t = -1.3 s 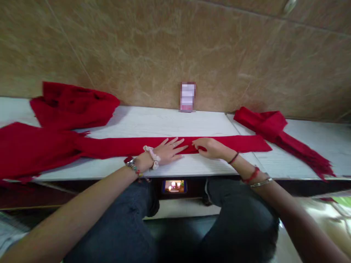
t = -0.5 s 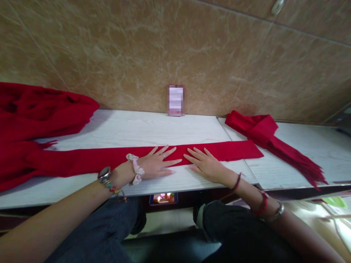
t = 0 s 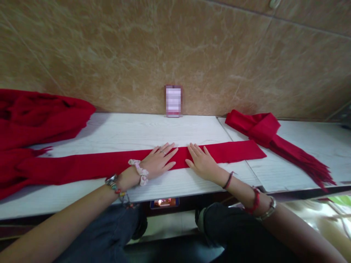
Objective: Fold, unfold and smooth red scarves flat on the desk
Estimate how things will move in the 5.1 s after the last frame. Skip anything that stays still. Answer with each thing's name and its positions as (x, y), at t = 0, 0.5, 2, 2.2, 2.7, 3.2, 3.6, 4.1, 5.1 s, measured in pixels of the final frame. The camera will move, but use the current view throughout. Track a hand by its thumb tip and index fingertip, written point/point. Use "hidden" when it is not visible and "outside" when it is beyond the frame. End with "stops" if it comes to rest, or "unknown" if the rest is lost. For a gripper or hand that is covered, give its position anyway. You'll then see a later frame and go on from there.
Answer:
long red fringed scarf: (126, 161) (126, 161) (132, 161) (134, 159) (134, 159) (124, 160) (119, 161) (110, 163) (107, 161)
left hand: (175, 162)/(177, 149) (179, 162)/(177, 146) (187, 156)/(186, 143) (192, 159)/(193, 148) (190, 160)/(189, 147) (167, 164)/(168, 150) (157, 164)/(158, 150) (153, 171)/(154, 154) (141, 165)/(147, 166)
right hand: (186, 159)/(187, 146) (185, 158)/(183, 143) (212, 151)/(207, 141) (217, 151)/(212, 143) (238, 142)/(237, 135) (192, 163)/(186, 152) (179, 160)/(175, 148) (167, 169)/(162, 162) (167, 167)/(163, 166)

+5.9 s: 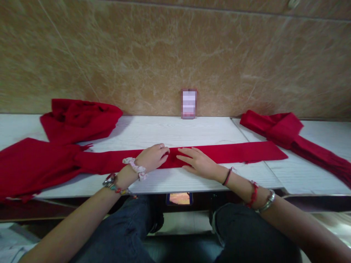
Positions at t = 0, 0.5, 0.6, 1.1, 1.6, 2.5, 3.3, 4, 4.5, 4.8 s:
long red fringed scarf: (134, 156) (136, 157) (136, 158) (135, 157) (136, 159) (131, 158) (159, 161) (201, 147) (189, 146) (187, 146)
left hand: (168, 156)/(169, 156) (169, 162)/(168, 151) (169, 163)/(167, 151) (173, 163)/(173, 150) (179, 167)/(178, 152) (161, 159)/(161, 149) (200, 148)/(197, 148) unknown
right hand: (183, 168)/(176, 159) (184, 170)/(179, 156) (185, 168)/(180, 154) (191, 166)/(187, 152) (190, 171)/(182, 161) (186, 161)/(183, 151) (206, 161)/(205, 162) (276, 126)/(265, 112) (280, 152)/(269, 141) (273, 150)/(263, 141)

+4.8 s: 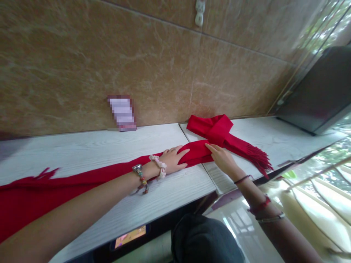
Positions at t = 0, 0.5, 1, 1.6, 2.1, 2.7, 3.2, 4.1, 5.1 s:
long red fringed scarf: (121, 171) (101, 179) (102, 177) (102, 180) (112, 179) (113, 180) (109, 183) (97, 184) (97, 188)
left hand: (186, 165)/(188, 150) (162, 173)/(169, 156) (152, 166)/(167, 158) (166, 179)/(181, 164) (191, 178)/(194, 163) (196, 176)/(197, 159) (190, 172)/(190, 155) (162, 164)/(173, 159) (171, 169)/(178, 167)
right hand: (212, 152)/(205, 145) (197, 152)/(189, 145) (207, 153)/(195, 147) (213, 160)/(201, 149) (199, 147)/(201, 146) (204, 144)/(202, 141) (203, 144)/(199, 137) (191, 164)/(183, 162) (195, 167)/(192, 168)

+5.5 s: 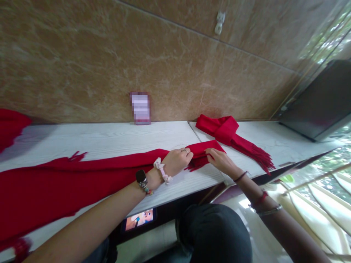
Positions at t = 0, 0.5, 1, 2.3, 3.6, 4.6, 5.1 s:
left hand: (188, 156)/(188, 159) (190, 158)/(193, 156) (189, 158)/(191, 158) (199, 156)/(201, 149) (113, 184)/(118, 155) unknown
right hand: (208, 155)/(204, 156) (209, 155)/(205, 156) (210, 155)/(205, 154) (211, 143)/(207, 142) (170, 157)/(165, 148) (186, 158)/(176, 153) (190, 160)/(178, 156)

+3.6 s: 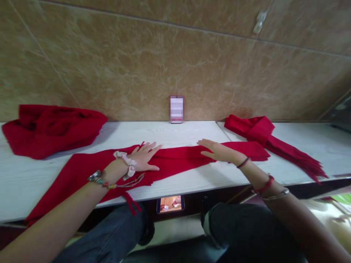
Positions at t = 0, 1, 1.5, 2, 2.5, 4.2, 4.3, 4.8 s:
long red fringed scarf: (162, 161) (162, 157) (163, 160) (164, 158) (164, 158) (167, 157) stops
right hand: (203, 152)/(198, 144) (217, 154)/(207, 149) (221, 156)/(209, 151) (226, 160)/(213, 156) stops

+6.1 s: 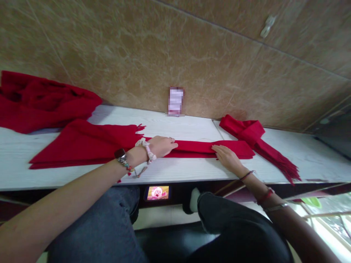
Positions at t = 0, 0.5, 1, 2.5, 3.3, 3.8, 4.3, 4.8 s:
left hand: (170, 150)/(174, 150) (172, 153)/(175, 152) (169, 155)/(174, 155) (185, 155)/(188, 146) (185, 153)/(185, 143) stops
right hand: (216, 153)/(209, 149) (206, 153)/(198, 150) (204, 156)/(196, 154) (199, 151)/(195, 143) (207, 151)/(203, 144) (226, 146)/(227, 138) (209, 151)/(205, 144) (236, 143)/(233, 138)

